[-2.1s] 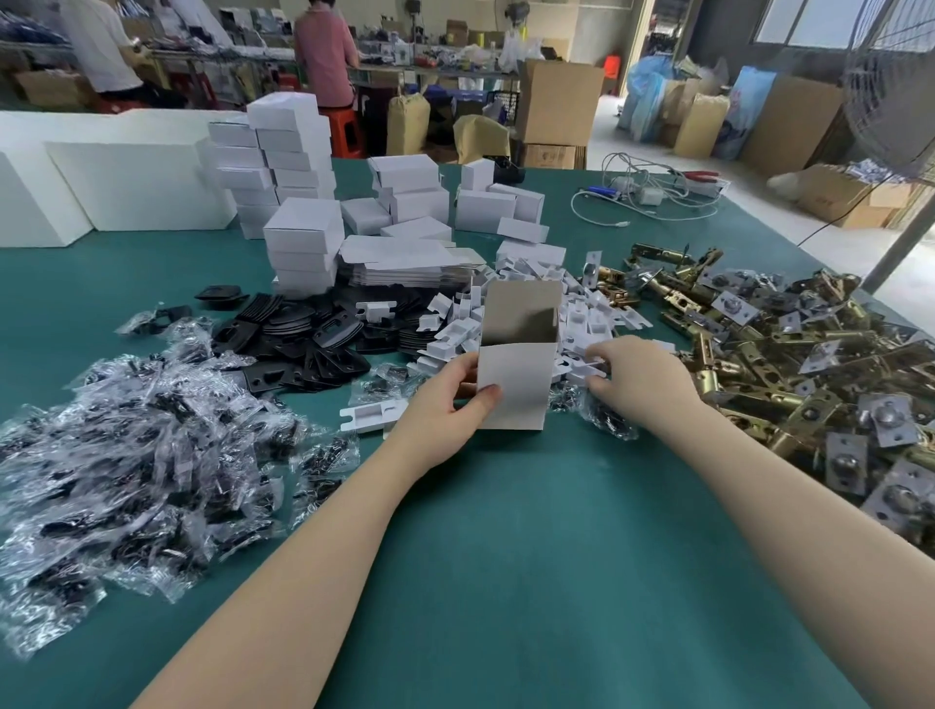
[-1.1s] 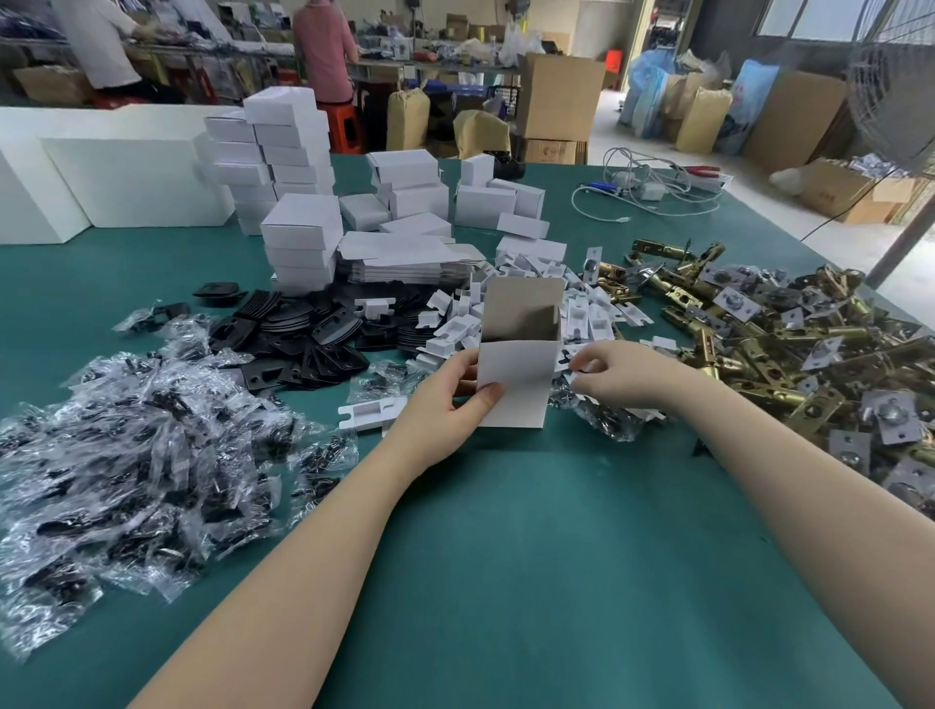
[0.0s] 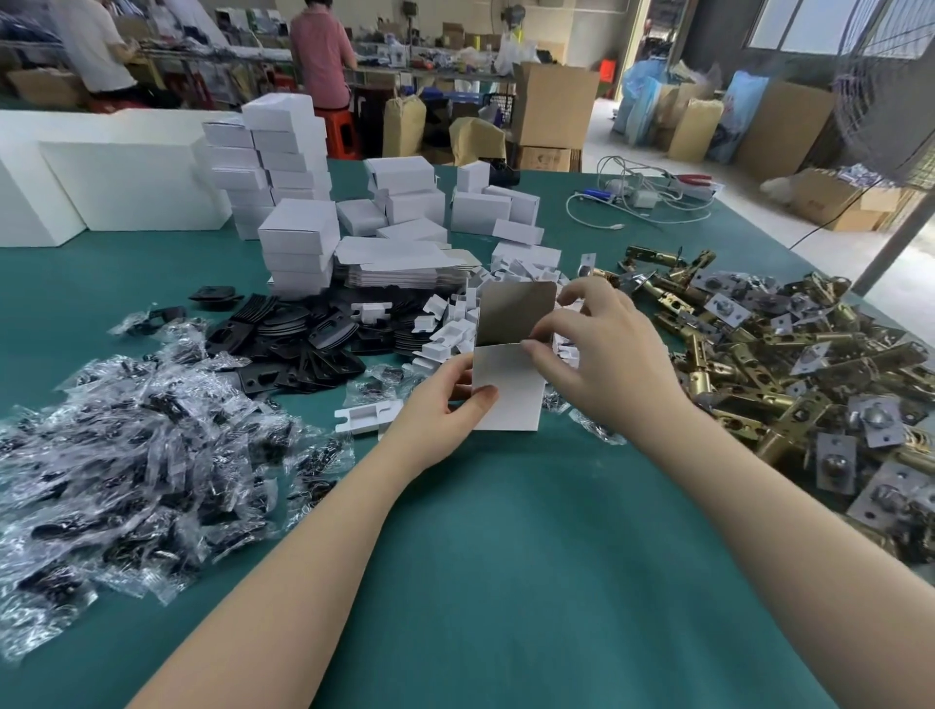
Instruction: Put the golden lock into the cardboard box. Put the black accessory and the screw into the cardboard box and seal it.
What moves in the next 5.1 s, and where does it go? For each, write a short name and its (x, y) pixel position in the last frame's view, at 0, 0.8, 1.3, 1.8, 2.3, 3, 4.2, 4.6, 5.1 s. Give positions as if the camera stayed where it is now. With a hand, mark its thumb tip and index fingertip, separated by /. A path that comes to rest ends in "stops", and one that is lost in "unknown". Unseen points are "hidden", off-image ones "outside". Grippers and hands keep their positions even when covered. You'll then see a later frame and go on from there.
black strike plate: (333, 330) (333, 330) (344, 327) (342, 320) (371, 298) (484, 236) hidden hidden hidden
left hand: (497, 386)/(500, 357) (381, 368)/(381, 348) (346, 345)/(332, 309) (345, 322)/(345, 313) (354, 304)/(370, 270) (479, 255)/(479, 233) (505, 298)/(526, 284) (480, 355)/(477, 329) (472, 348)/(494, 348)
right hand: (535, 343)/(542, 341) (513, 399)/(529, 359) (510, 394)/(529, 356) (509, 392)/(532, 359) (510, 393)/(531, 357) (509, 395)/(527, 361) (519, 387)/(517, 356) (532, 387)/(557, 327) (542, 351)/(532, 351)

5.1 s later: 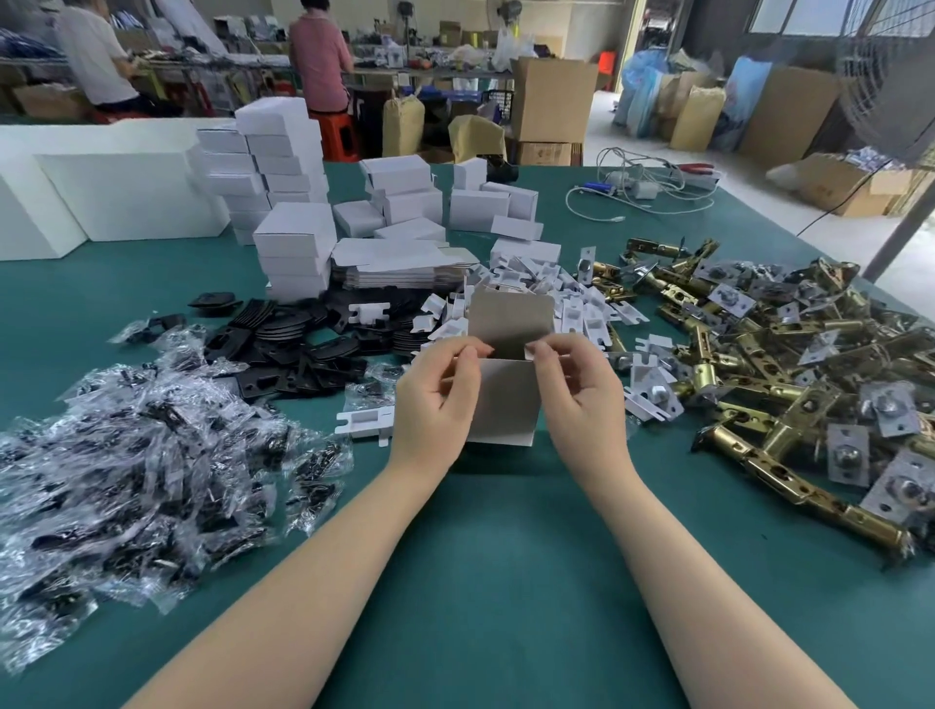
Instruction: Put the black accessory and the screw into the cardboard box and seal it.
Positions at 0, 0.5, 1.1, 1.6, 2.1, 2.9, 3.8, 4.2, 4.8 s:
small bag of screws: hidden hidden hidden (271, 441) (314, 324) (441, 250) (517, 332) hidden hidden
left hand: (467, 346)/(491, 346) (469, 346)/(490, 335) (414, 298)/(407, 284) (317, 421)/(299, 419) (334, 294)/(327, 289) (427, 248)/(429, 218) (495, 305)/(535, 303) (500, 341)/(517, 354) (471, 328)/(519, 347)
right hand: (539, 347)/(529, 347) (541, 345)/(553, 303) (518, 371)/(538, 330) (497, 401)/(560, 322) (498, 399)/(560, 324) (497, 401)/(564, 320) (497, 404)/(561, 316) (498, 407)/(566, 320) (495, 408)/(558, 319)

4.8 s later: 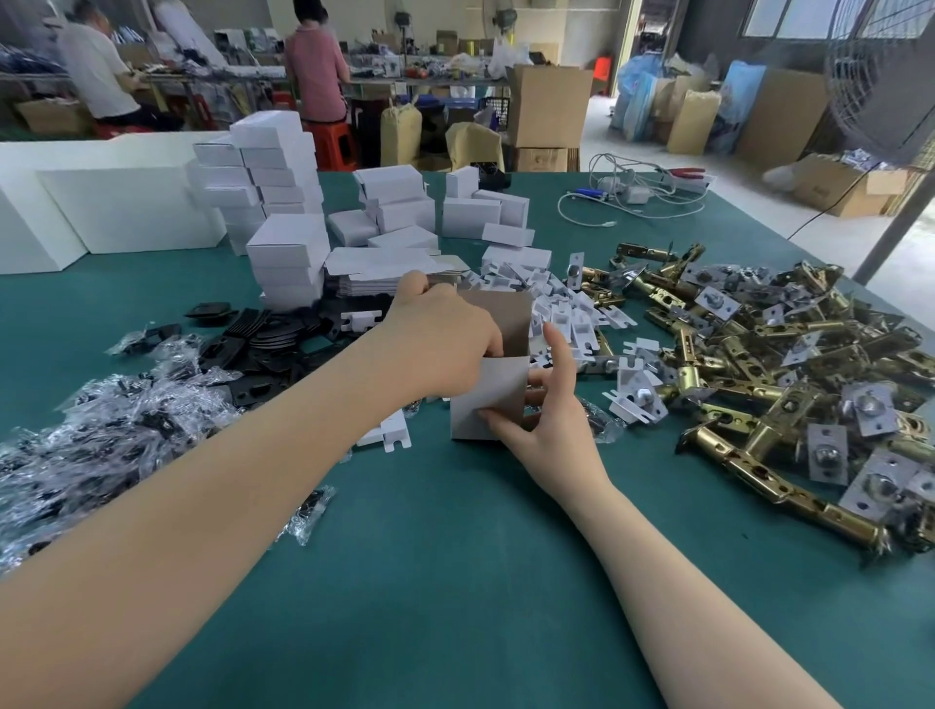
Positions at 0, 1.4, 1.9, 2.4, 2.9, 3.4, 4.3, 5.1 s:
white cardboard box: (495, 377) (490, 376) (487, 381) (492, 384) (491, 392) (494, 391) (489, 391) (435, 341)
left hand: (455, 335)/(504, 353) (449, 298)/(459, 274) (449, 343)/(466, 343) (456, 334)/(462, 297) (463, 360)/(473, 342) (469, 367)/(473, 345) (469, 369)/(477, 352) (407, 302)/(419, 284)
right hand: (482, 413)/(541, 325) (488, 394)/(552, 318) (512, 378)/(508, 343) (532, 346)/(516, 316) (527, 365)/(514, 345) (513, 375)/(511, 349) (501, 379)/(503, 350) (479, 414)/(538, 328)

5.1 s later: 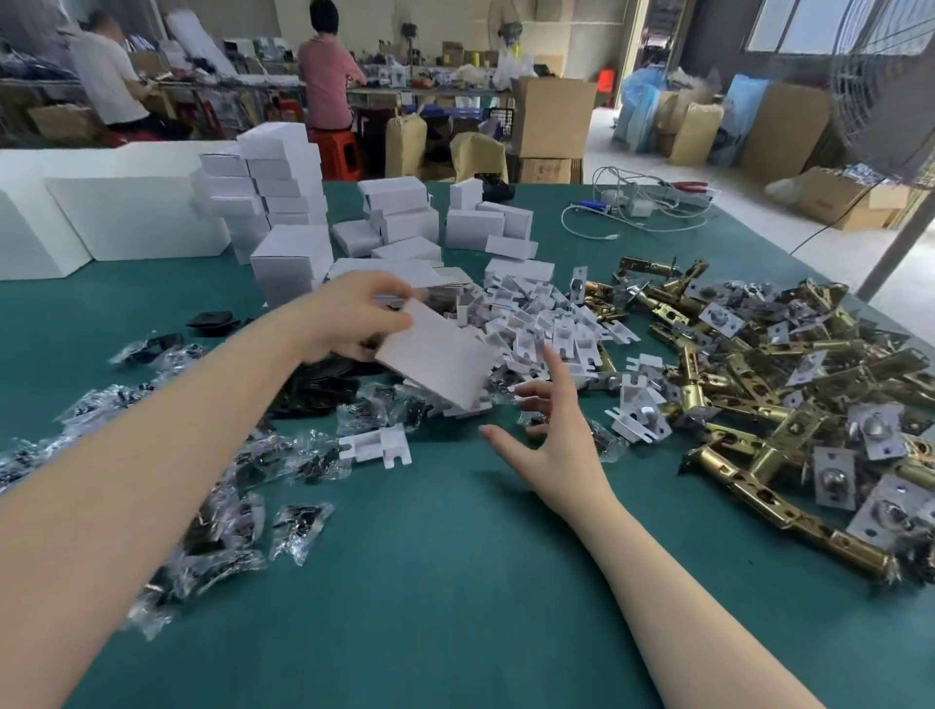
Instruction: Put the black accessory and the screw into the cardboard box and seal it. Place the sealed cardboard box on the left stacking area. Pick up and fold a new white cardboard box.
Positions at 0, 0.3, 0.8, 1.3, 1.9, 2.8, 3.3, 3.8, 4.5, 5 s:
white cardboard box: (437, 355) (296, 223) (285, 233) (275, 235) stops
white cardboard box: (387, 270) (387, 270) (387, 270) (393, 269) (420, 220) (474, 347) (493, 362) (504, 377) (497, 408) (496, 420)
left hand: (409, 317)/(421, 298) (276, 239)/(261, 243) (235, 213)/(222, 248) (364, 314)/(384, 305) (355, 239)/(369, 252) (457, 393)/(458, 362) (473, 411)/(490, 387) (517, 414)/(478, 359) (490, 415)/(482, 376) (459, 384)/(463, 404)
right hand: (480, 431)/(540, 345) (475, 434)/(519, 353) (472, 441)/(497, 366) (471, 440)/(486, 376) (472, 439)/(484, 381) (502, 411)/(518, 359) (534, 405)/(540, 367) (546, 405)/(536, 368) (533, 386)/(522, 419) (534, 384)/(543, 429)

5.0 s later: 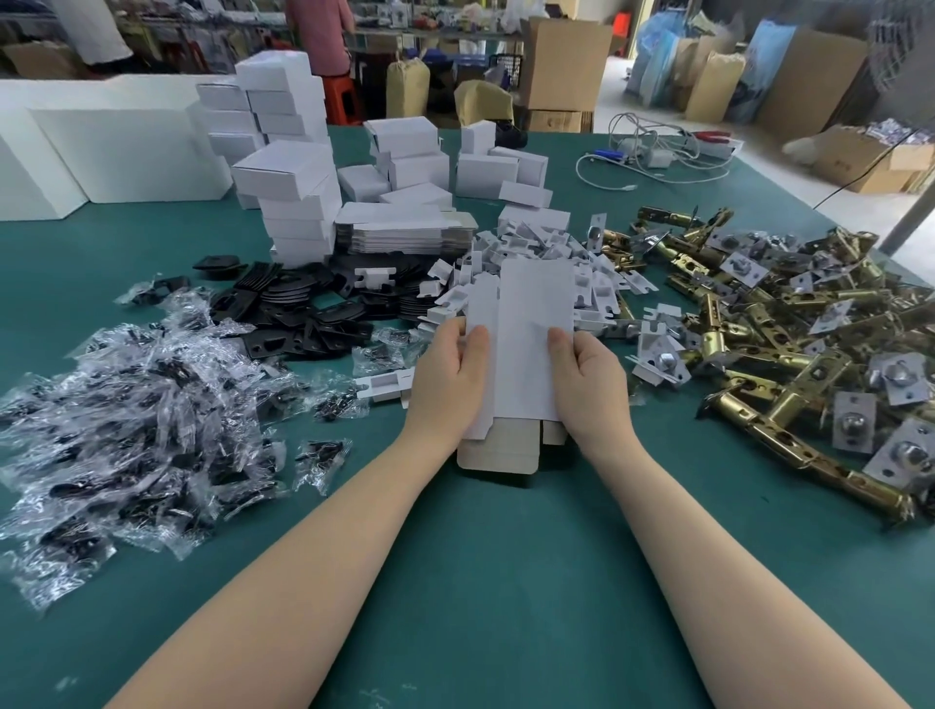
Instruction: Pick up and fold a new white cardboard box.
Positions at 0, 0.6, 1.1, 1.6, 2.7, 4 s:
white cardboard box: (522, 355) (493, 318) (513, 304) (523, 329) (514, 313) (520, 360)
left hand: (479, 326)/(481, 346) (454, 309)/(450, 291) (490, 344)/(493, 305) (490, 340)/(497, 303) (497, 350)/(504, 316) (492, 401)/(509, 301)
right hand: (555, 327)/(563, 372) (508, 356)/(531, 330) (531, 357)/(553, 297) (561, 348)/(543, 316) (533, 356)/(536, 341) (537, 353)/(550, 315)

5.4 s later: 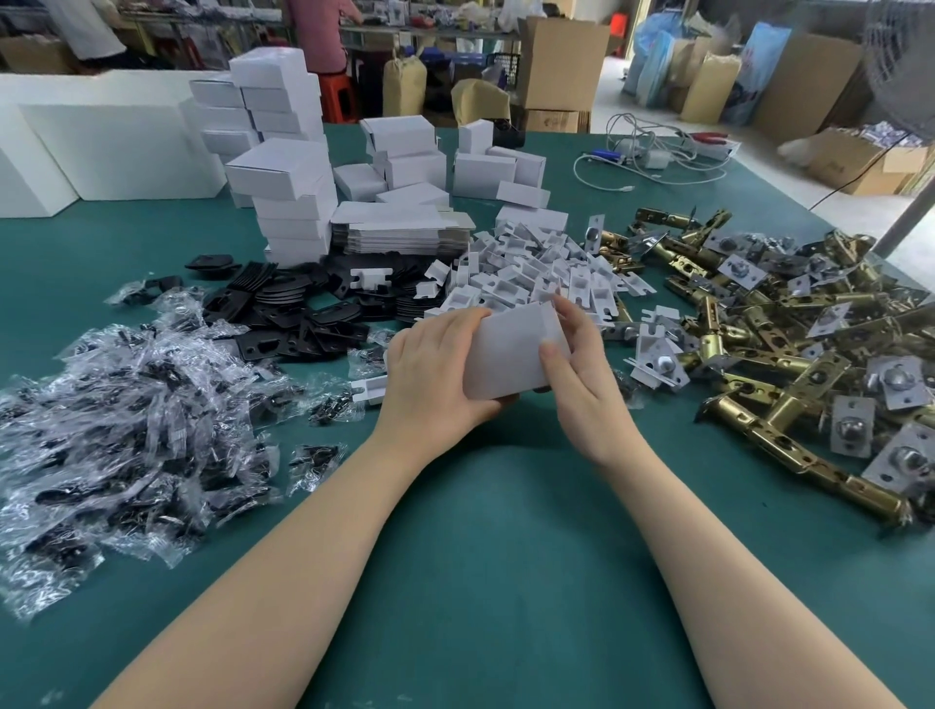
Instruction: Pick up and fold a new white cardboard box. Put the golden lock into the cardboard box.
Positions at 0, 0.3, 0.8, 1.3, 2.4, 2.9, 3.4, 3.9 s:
white cardboard box: (511, 351) (505, 343) (501, 338) (506, 325) (521, 352) (526, 348) (526, 348) (524, 341)
golden lock latch: (711, 329) (711, 329) (711, 329) (711, 329) (711, 329) (711, 337) (715, 344) (695, 219)
left hand: (508, 401)/(482, 314) (519, 389)/(477, 310) (513, 383)/(467, 307) (528, 370)/(466, 277) (510, 383)/(500, 334) (512, 385)/(502, 341) (512, 383)/(502, 343) (509, 376)/(499, 330)
right hand: (542, 341)/(547, 298) (553, 331)/(545, 303) (527, 344)/(537, 296) (531, 389)/(502, 331) (598, 302)/(600, 281) (707, 300)/(696, 302) (696, 306)/(714, 309) (691, 181)/(688, 171)

